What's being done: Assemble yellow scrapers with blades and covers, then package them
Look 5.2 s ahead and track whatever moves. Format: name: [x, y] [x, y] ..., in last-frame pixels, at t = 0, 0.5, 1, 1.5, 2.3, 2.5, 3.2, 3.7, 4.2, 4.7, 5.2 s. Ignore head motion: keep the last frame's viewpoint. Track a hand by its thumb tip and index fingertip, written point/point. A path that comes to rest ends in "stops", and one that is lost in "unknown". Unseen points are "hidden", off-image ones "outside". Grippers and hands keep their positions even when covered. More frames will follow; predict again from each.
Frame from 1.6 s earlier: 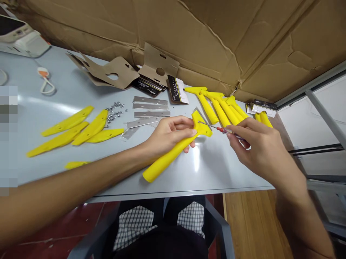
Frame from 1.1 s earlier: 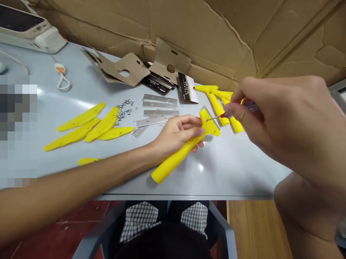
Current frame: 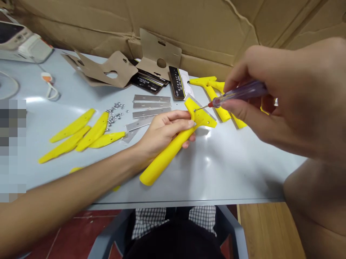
screwdriver with translucent handle: [230, 96] [234, 91] [233, 94] [232, 92] [236, 95] [232, 96] [234, 92] [228, 97] [231, 98] [232, 97] [239, 118]
right hand: [226, 100]/[225, 92] [223, 93]/[230, 90] [223, 100]/[227, 92] [223, 100]/[221, 81] [226, 96]/[223, 87] [232, 101]/[222, 96] [225, 95]/[230, 91] [231, 103]/[223, 94] [221, 106]/[233, 104] [221, 98]/[232, 108] unknown

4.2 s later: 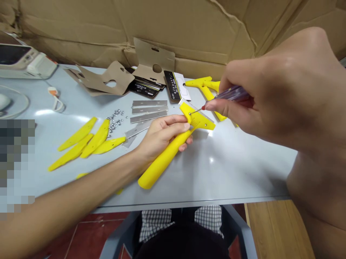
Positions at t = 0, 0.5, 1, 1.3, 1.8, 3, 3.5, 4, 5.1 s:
yellow scraper with blade: [171, 150] [170, 150] [170, 145] [169, 142] [178, 137] [174, 144] [176, 137] [173, 140] [160, 154]
screwdriver with translucent handle: hidden hidden [229, 120] [230, 125] [257, 144] hidden hidden hidden [314, 195]
left hand: [193, 125]/[188, 123] [193, 125]/[188, 123] [190, 120]/[185, 115] [184, 114]/[178, 111] [190, 115]/[185, 113] [182, 108]/[177, 101] [186, 112]/[183, 111] [190, 118]/[181, 98] [175, 132]/[164, 106]
right hand: [211, 106]/[225, 102] [211, 98]/[224, 106] unknown

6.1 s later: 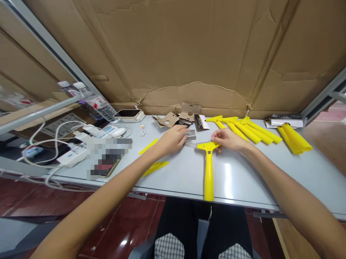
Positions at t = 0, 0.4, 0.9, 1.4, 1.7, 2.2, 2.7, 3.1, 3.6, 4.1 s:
yellow scraper with blade: [209, 165] [218, 154] [227, 148] [226, 150] [224, 153] [225, 152] [220, 163] stops
bunch of metal blades: [190, 137] [194, 141] [206, 143] [209, 144] [213, 138] stops
yellow plastic cover plate: [144, 156] [144, 156] [144, 156] [144, 156] [144, 156] [144, 156] [152, 149] [159, 145] hidden hidden
yellow plastic cover plate: [163, 153] [163, 153] [163, 153] [163, 153] [163, 153] [163, 153] [167, 152] [156, 159] hidden hidden
left hand: [186, 136]/[190, 132] [198, 145]/[202, 141] [215, 140]/[219, 139] [225, 140]/[231, 133] [202, 150]/[201, 139] [203, 144]/[204, 138] [166, 145]/[165, 138] [155, 155]/[159, 148] [161, 139]/[164, 133] [174, 130]/[176, 129]
right hand: [208, 141]/[213, 142] [219, 129]/[223, 132] [230, 121]/[232, 124] [229, 122]/[232, 124] [226, 125]/[229, 129] [226, 125]/[229, 129] [218, 132]/[222, 136] stops

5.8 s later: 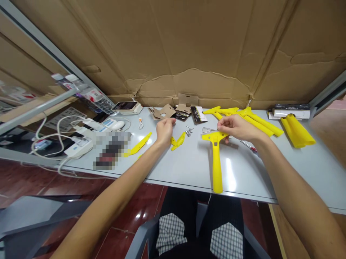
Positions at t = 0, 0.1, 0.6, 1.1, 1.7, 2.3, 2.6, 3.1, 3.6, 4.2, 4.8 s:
yellow scraper with blade: [216, 157] [216, 157] [217, 157] [217, 158] [217, 159] [216, 159] [216, 160] [216, 161] [216, 162] [211, 160] [202, 164]
yellow plastic cover plate: [141, 145] [141, 145] [141, 145] [141, 145] [141, 145] [141, 145] [141, 145] [156, 139] [171, 132] [167, 134] [167, 134]
yellow plastic cover plate: [179, 140] [179, 140] [179, 140] [179, 140] [172, 146] [173, 133] [179, 131] stops
yellow plastic cover plate: [175, 143] [175, 143] [175, 143] [175, 143] [179, 150] [176, 134] [182, 133] stops
right hand: [215, 131]/[220, 132] [215, 131]/[220, 132] [215, 130]/[220, 131] [214, 130]/[220, 132] [215, 132]/[219, 133] [214, 133]/[218, 134] [214, 133]/[218, 134] [212, 135]/[217, 136] [213, 135]/[217, 137] [209, 133]/[214, 134] [209, 141]/[213, 144]

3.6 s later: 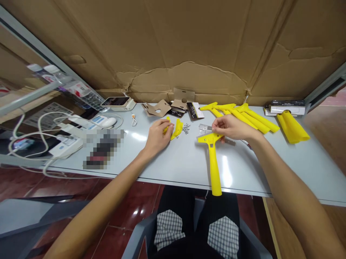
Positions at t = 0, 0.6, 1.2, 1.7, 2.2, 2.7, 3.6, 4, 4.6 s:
yellow scraper with blade: [213, 159] [208, 157] [199, 162] [194, 154] [194, 155] [194, 153] [193, 152] [187, 150] [186, 150]
left hand: [170, 125]/[173, 126] [209, 135]/[211, 132] [205, 145]/[207, 137] [203, 139]/[204, 133] [204, 137]/[204, 133] [203, 135]/[204, 131] [203, 136]/[203, 130] [201, 135]/[201, 129] [203, 136]/[200, 129]
right hand: [210, 132]/[214, 133] [206, 129]/[211, 130] [206, 138]/[210, 141] [209, 135]/[212, 137] [211, 136]/[211, 139] [207, 136]/[212, 131] [209, 136]/[206, 132] [201, 131]/[207, 127] [201, 129]/[204, 129]

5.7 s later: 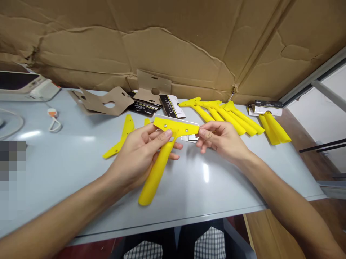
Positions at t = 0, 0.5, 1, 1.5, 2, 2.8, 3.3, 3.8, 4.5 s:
yellow scraper with blade: [163, 155] [165, 179] [172, 176] [172, 181] [174, 179] [173, 182] [176, 181] [177, 182] [152, 197]
left hand: [179, 130]/[177, 130] [187, 142]/[193, 159] [198, 153]/[194, 144] [199, 158]/[198, 149] [195, 164]/[200, 156] [200, 163]/[197, 159] [199, 158]/[198, 160] [190, 156]/[190, 161] [171, 170]/[169, 175]
right hand: [197, 131]/[197, 135] [196, 144]/[196, 147] [200, 133]/[195, 133] [194, 142]/[196, 137] [194, 147]/[194, 144] [192, 144]/[199, 137] [189, 149]/[191, 140] [190, 130]/[189, 130] [167, 133]/[162, 136]

